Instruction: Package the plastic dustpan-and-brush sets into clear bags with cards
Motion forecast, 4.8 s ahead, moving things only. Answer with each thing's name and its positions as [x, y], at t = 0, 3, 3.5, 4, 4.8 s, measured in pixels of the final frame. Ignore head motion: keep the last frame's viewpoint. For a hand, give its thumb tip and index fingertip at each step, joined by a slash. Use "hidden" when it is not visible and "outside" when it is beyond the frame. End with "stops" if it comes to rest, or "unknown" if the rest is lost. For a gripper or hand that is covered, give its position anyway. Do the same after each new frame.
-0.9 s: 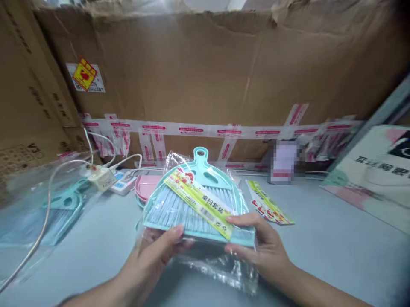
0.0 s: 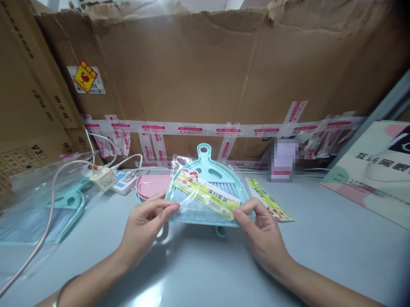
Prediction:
bagged teal dustpan-and-brush set: [205, 194] [355, 229] stops
pink dustpan: [154, 185] [154, 185] [154, 185] [154, 185] [164, 188]

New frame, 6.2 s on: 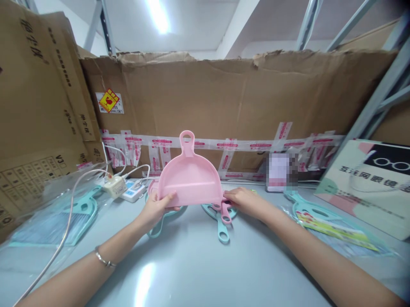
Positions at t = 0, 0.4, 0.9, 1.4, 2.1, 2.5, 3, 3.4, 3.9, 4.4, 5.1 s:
pink dustpan: [189, 180] [186, 180] [192, 187] [198, 195] [206, 200] [203, 206] [200, 203] [195, 193] [184, 193] stops
pink brush with white bristles: [223, 206] [261, 166] [202, 183] [206, 188] [205, 194] [204, 200] [201, 200] [196, 191] [186, 187] stops
yellow-green label card: [262, 205] [262, 205] [262, 205] [262, 205] [262, 205] [262, 205] [262, 205] [262, 205] [262, 205] [263, 204] [209, 189]
left hand: [178, 192]/[178, 189] [178, 190]/[175, 187] [165, 192]/[184, 201] [190, 209]/[189, 207] [188, 190]/[190, 177] [203, 180]/[202, 189] [199, 181]/[199, 190] [188, 182]/[190, 176] [168, 189]/[169, 181] [168, 190]/[169, 182] [171, 192]/[169, 184]
right hand: [227, 202]/[224, 203] [269, 153]/[268, 160] [214, 165]/[213, 172] [212, 167]/[223, 164] [206, 173]/[204, 176] [202, 178]/[199, 180] [203, 180]/[200, 177] [215, 193]/[209, 188] [257, 194]/[262, 196] [265, 208]/[265, 197] [211, 226]/[205, 194]

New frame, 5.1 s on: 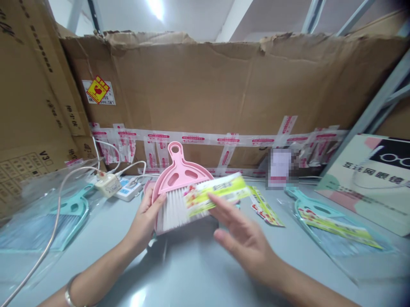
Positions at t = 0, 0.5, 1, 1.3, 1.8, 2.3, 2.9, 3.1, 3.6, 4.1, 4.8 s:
pink dustpan: [183, 193] [189, 194] [188, 191] [196, 201] [198, 199] [205, 196] [234, 177] [232, 178] [214, 233] [209, 223] [204, 209]
pink brush with white bristles: [183, 187] [188, 188] [186, 186] [196, 197] [197, 196] [205, 192] [234, 170] [232, 173] [212, 223] [207, 214] [203, 202]
yellow-green label card: [217, 194] [195, 204] [191, 202] [196, 215] [194, 218] hidden hidden hidden [213, 263] [211, 236] [207, 212]
clear plastic bag: hidden hidden hidden hidden [38, 188] [113, 190] [160, 191] [159, 195] [168, 197] [177, 185] [186, 177]
left hand: [168, 192]/[166, 183] [170, 196]/[172, 187] [177, 200]/[170, 188] [185, 206]/[180, 192] [174, 195]/[177, 187] unknown
right hand: [214, 231]/[207, 195] [199, 241]/[191, 201] [241, 188]/[245, 188] [216, 206]/[212, 194] [216, 206]/[209, 194] [223, 201]/[214, 189] [247, 182]/[243, 176] [245, 183]/[240, 177] [229, 221]/[220, 215] [222, 216]/[215, 205] [222, 203]/[220, 201]

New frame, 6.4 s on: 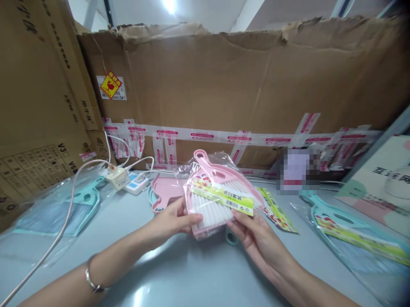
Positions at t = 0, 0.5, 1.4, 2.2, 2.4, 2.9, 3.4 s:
pink dustpan: [215, 195] [208, 197] [206, 196] [209, 185] [208, 179] [213, 185] [217, 186]
pink brush with white bristles: [215, 189] [208, 191] [206, 191] [209, 181] [208, 175] [213, 180] [217, 181]
yellow-green label card: [222, 196] [213, 198] [214, 187] [213, 183] [213, 179] [215, 185] [222, 188]
clear plastic bag: [210, 188] [211, 192] [206, 193] [207, 194] [208, 192] [214, 196] [218, 190]
left hand: [204, 217]/[204, 204] [199, 208]/[200, 198] [194, 206]/[195, 195] [195, 204]/[192, 204] [192, 196]/[187, 206] [193, 199]/[188, 208] [201, 213]/[197, 196]
right hand: [231, 210]/[233, 195] [224, 210]/[222, 207] [223, 198]/[223, 203] [230, 202]/[232, 213] [235, 200]/[231, 198] [237, 215]/[235, 202] [248, 196]/[253, 212]

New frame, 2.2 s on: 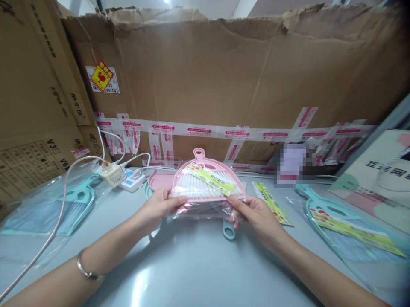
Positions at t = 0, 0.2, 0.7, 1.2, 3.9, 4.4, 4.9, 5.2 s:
pink dustpan: [206, 181] [206, 175] [210, 180] [214, 182] [374, 236] [377, 230] stops
pink brush with white bristles: [206, 177] [206, 171] [210, 175] [214, 176] [371, 230] [373, 224] stops
yellow-green label card: [211, 179] [210, 174] [213, 181] [220, 183] [374, 236] [382, 235] stops
clear plastic bag: [205, 190] [206, 188] [212, 192] [216, 186] [372, 245] [377, 240] stops
pink dustpan: [163, 182] [163, 182] [163, 182] [163, 182] [175, 184] [170, 181] [165, 171] [188, 184]
left hand: [193, 200]/[189, 200] [189, 192]/[185, 202] [190, 195]/[186, 205] [198, 209]/[195, 192] [172, 187]/[170, 187] [155, 182]/[150, 177] [151, 113]/[155, 100] [171, 119]/[182, 107]
right hand: [228, 198]/[229, 208] [233, 195]/[228, 194] [235, 210]/[233, 197] [246, 191]/[250, 207] [397, 239]/[401, 227] unknown

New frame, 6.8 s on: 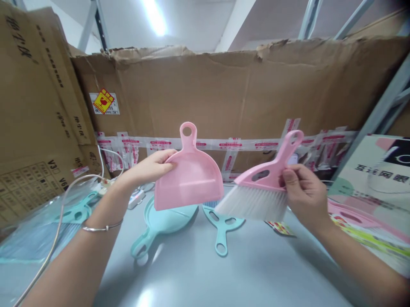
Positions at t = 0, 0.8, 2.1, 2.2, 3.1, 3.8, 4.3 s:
pink dustpan: [189, 178] [201, 197] [210, 218] [212, 218] [194, 210] [191, 215] [195, 214]
pink brush with white bristles: [261, 185] [202, 196] [211, 213] [212, 214] [195, 206] [191, 210] [192, 206]
yellow-green label card: [279, 227] [279, 227] [279, 227] [279, 227] [271, 211] [276, 206] [200, 223]
left hand: [179, 166]/[183, 164] [205, 188]/[199, 183] [211, 197]/[198, 202] [213, 199]/[198, 203] [194, 191]/[182, 198] [186, 197]/[180, 205] [188, 191]/[187, 193]
right hand: [282, 170]/[277, 177] [217, 179]/[219, 180] [212, 174]/[213, 185] [213, 172]/[214, 182] [264, 215]/[272, 207] [271, 190]/[272, 187] [209, 256]/[198, 213]

